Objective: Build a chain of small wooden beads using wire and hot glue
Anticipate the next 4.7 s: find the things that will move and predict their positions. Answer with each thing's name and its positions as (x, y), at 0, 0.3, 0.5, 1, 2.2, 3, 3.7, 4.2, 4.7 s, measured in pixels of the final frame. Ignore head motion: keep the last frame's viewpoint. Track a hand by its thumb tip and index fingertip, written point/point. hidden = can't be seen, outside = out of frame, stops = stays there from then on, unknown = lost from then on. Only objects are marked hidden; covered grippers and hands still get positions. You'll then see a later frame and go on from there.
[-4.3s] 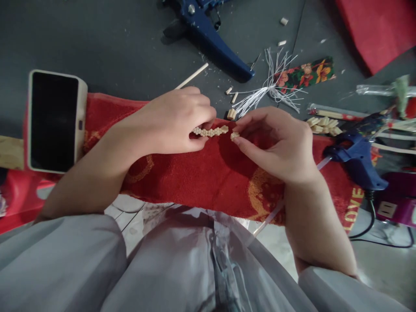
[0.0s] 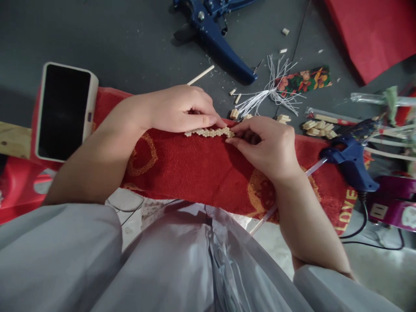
left hand: (217, 120)/(214, 132) (217, 120)/(215, 131) (215, 120)/(226, 128) (208, 123)/(228, 128) (210, 124)/(223, 127) stops

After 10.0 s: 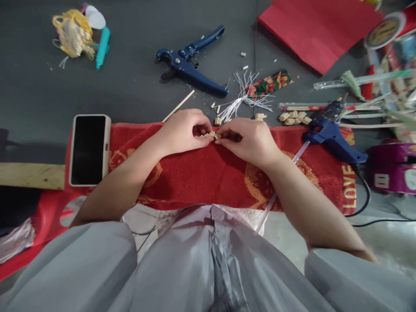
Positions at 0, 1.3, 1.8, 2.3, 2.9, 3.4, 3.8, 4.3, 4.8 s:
chain of wooden beads: (204, 136) (204, 134) (205, 133) (203, 132) (204, 131) (204, 128) (198, 116) (197, 117) (200, 118)
blue hot glue gun: (328, 133) (321, 128) (349, 127) outside outside (389, 96) (300, 93) (276, 116) (273, 118)
left hand: (211, 138)/(209, 135) (210, 133)/(208, 134) (212, 133)/(210, 134) (213, 131)/(210, 132) (213, 132)/(210, 131) (213, 128)/(210, 128) (208, 114)/(204, 115) (209, 114)/(204, 116) (213, 119)/(209, 117)
right hand: (219, 140)/(217, 139) (318, 145)/(334, 140) (335, 144)/(350, 143) outside/(384, 116) outside/(384, 122) (347, 116)/(332, 119) (271, 117)/(274, 129) (259, 135)/(259, 148) (256, 135)/(258, 149)

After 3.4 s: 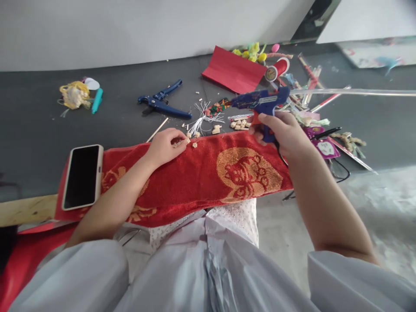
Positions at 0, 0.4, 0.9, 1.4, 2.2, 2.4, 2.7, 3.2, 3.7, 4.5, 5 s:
chain of wooden beads: (180, 142) (173, 134) (172, 135) (175, 135) (175, 134) (175, 132) (176, 135) (177, 135) (175, 132) (177, 138) (176, 138)
blue hot glue gun: (265, 104) (222, 109) (218, 123) (218, 125) (220, 124) (220, 124) (220, 124) (220, 125) (221, 124) (253, 125) (252, 125)
left hand: (186, 141)/(185, 143) (180, 132)/(179, 133) (180, 131)/(178, 133) (184, 134)/(181, 134) (182, 132)/(180, 132) (183, 131)/(180, 132) (184, 133)/(181, 133) (183, 134)/(181, 133) (181, 131)/(179, 131) (181, 137)/(182, 135) (180, 138)/(181, 135)
right hand: (253, 117)/(253, 121) (213, 124)/(223, 132) (212, 136)/(220, 148) (212, 138)/(220, 149) (213, 138)/(223, 150) (213, 137)/(224, 150) (213, 137)/(223, 149) (213, 138)/(222, 150) (214, 138)/(222, 147) (258, 135)/(264, 124) (203, 147)/(199, 148)

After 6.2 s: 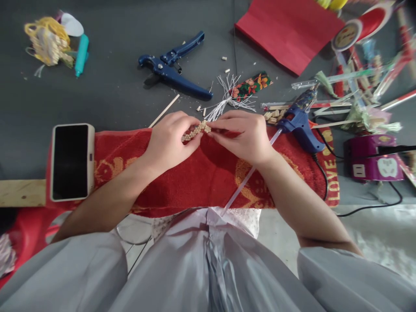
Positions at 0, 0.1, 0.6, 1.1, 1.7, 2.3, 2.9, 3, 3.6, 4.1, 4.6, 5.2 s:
chain of wooden beads: (193, 133) (193, 133) (194, 133) (195, 134) (193, 133) (196, 134) (197, 135) (195, 137) (192, 139) (190, 148) (190, 153) (187, 146)
small flower-shaped wooden bead: (207, 129) (207, 129) (207, 129) (207, 130) (207, 129) (209, 134) (209, 136) (209, 137) (209, 138) (209, 144) (205, 146) (206, 142)
left hand: (198, 133)/(198, 128) (198, 133)/(199, 128) (197, 133)/(198, 128) (197, 134)/(198, 128) (197, 132)/(198, 127) (197, 134)/(199, 131) (198, 138)/(203, 127) (197, 137)/(204, 127) (189, 126)/(195, 129) (196, 133)/(191, 144) (198, 149)/(198, 148) (197, 143)/(199, 142)
right hand: (210, 131)/(203, 131) (209, 131)/(203, 131) (208, 130)/(203, 131) (209, 131)/(203, 132) (206, 135)/(204, 127) (206, 137)/(201, 129) (207, 140)/(202, 132) (208, 140)/(203, 135) (209, 142)/(203, 135) (206, 148)/(201, 139) (203, 151)/(197, 144) (204, 147)/(207, 144)

